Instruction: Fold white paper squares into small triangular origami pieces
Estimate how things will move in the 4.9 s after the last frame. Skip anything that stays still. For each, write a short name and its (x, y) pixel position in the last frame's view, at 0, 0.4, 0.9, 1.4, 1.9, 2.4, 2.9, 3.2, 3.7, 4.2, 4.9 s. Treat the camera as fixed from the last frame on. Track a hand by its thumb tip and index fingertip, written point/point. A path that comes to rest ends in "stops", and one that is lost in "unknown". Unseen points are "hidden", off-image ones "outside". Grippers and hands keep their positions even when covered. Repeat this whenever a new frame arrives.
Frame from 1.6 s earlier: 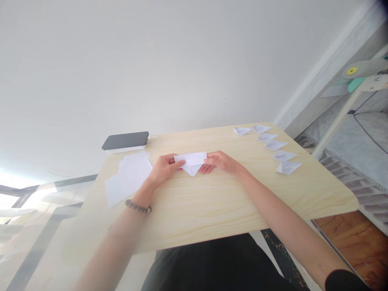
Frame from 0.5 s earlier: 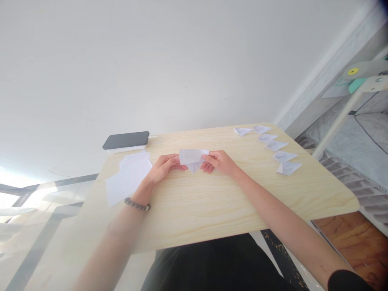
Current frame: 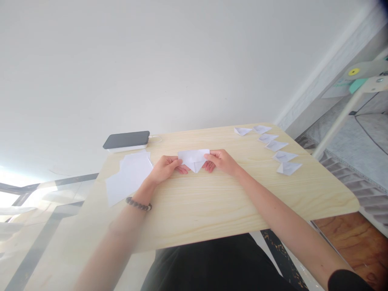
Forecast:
left hand: (184, 160)/(189, 169) (183, 157)/(187, 165) (183, 157)/(184, 161) (183, 161)/(187, 159) (184, 163)/(188, 161) (190, 166)/(193, 164) (189, 164)/(190, 161) (190, 166)/(190, 161) (189, 165)/(190, 161) (189, 165)/(190, 161) (183, 167)/(186, 159)
right hand: (204, 156)/(203, 163) (204, 156)/(205, 166) (205, 157)/(207, 163) (205, 158)/(202, 158) (204, 159)/(202, 162) (200, 165)/(196, 164) (200, 161)/(196, 160) (201, 162)/(196, 160) (200, 161)/(196, 160) (200, 161)/(196, 160) (201, 161)/(195, 157)

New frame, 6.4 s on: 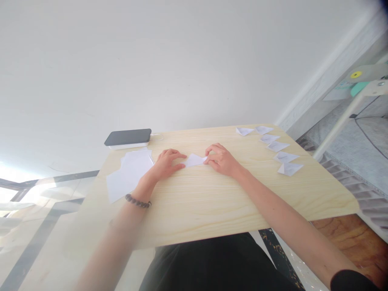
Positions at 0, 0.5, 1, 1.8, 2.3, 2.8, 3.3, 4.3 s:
right hand: (210, 160)/(206, 166) (213, 159)/(210, 164) (203, 165)/(200, 162) (197, 162)/(195, 163) (200, 161)/(196, 162) (205, 157)/(200, 159) (205, 156)/(202, 158) (203, 159)/(201, 160)

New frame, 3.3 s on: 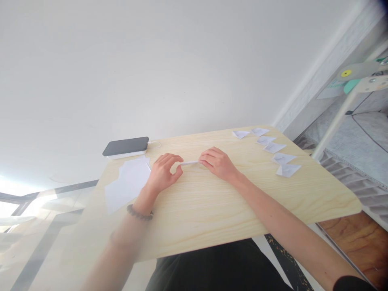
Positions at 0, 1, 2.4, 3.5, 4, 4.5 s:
left hand: (180, 167)/(185, 162) (184, 167)/(186, 168) (188, 171)/(192, 171) (178, 166)/(178, 168) (187, 170)/(189, 170) (181, 167)/(182, 169)
right hand: (202, 162)/(200, 163) (200, 165)/(199, 165) (195, 169)/(195, 171) (207, 160)/(206, 161) (196, 168)/(197, 170) (206, 162)/(206, 162)

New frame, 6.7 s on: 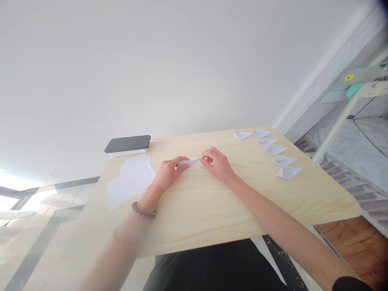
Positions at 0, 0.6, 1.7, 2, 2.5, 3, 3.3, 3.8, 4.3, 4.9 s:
partly folded white paper: (190, 162) (189, 164) (190, 160) (190, 160) (188, 161) (183, 172) (182, 177) (181, 181) stops
left hand: (188, 166)/(188, 162) (190, 166)/(189, 163) (186, 165)/(188, 158) (184, 163)/(188, 157) (187, 166)/(187, 159) (189, 165)/(189, 161) (190, 166)/(191, 169) (190, 167)/(191, 172) (193, 171)/(194, 175) (192, 171)/(192, 176)
right hand: (203, 160)/(201, 160) (199, 165)/(195, 161) (203, 159)/(200, 160) (202, 161)/(200, 162) (201, 161)/(200, 160) (198, 169)/(195, 168) (197, 169)/(194, 169) (197, 170)/(193, 172) (198, 172)/(198, 177) (197, 174)/(197, 178)

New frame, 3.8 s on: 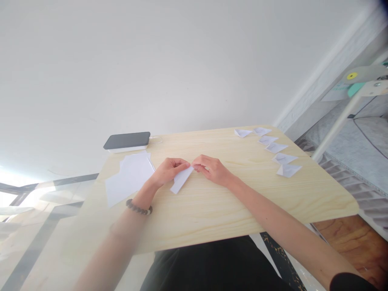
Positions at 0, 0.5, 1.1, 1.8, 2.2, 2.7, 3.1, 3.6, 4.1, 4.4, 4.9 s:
partly folded white paper: (181, 179) (182, 182) (181, 181) (181, 182) (181, 182) (181, 182) (182, 181) (189, 166) (197, 158) (200, 160) (201, 162)
left hand: (190, 165)/(190, 169) (193, 169)/(193, 172) (192, 168)/(192, 173) (192, 170)/(193, 174) (192, 170)/(193, 174) (193, 171)/(193, 174) (193, 170)/(193, 173) (191, 165)/(191, 159) (189, 164)/(187, 158) (189, 164)/(189, 163) (189, 163)/(191, 161)
right hand: (197, 167)/(193, 169) (197, 170)/(198, 175) (197, 172)/(197, 176) (198, 172)/(198, 177) (198, 173)/(199, 177) (199, 173)/(198, 178) (201, 173)/(198, 176) (203, 159)/(204, 165) (203, 160)/(202, 158) (204, 163)/(203, 160) (202, 165)/(199, 162)

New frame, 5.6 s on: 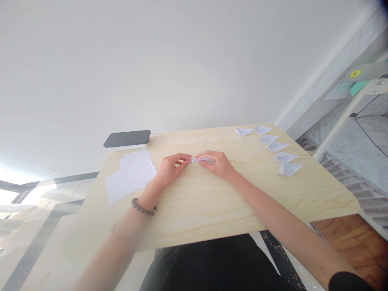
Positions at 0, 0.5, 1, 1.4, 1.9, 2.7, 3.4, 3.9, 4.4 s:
left hand: (191, 162)/(192, 160) (191, 164)/(193, 162) (190, 163)/(193, 164) (192, 163)/(191, 159) (192, 163)/(191, 165) (193, 165)/(193, 167) (191, 162)/(190, 165) (191, 162)/(191, 167) (191, 164)/(194, 169)
right hand: (201, 162)/(196, 161) (199, 163)/(194, 162) (199, 164)/(195, 163) (199, 162)/(197, 161) (200, 160)/(199, 161) (199, 163)/(199, 163) (201, 159)/(200, 149) (206, 152)/(201, 156) (206, 152)/(201, 159)

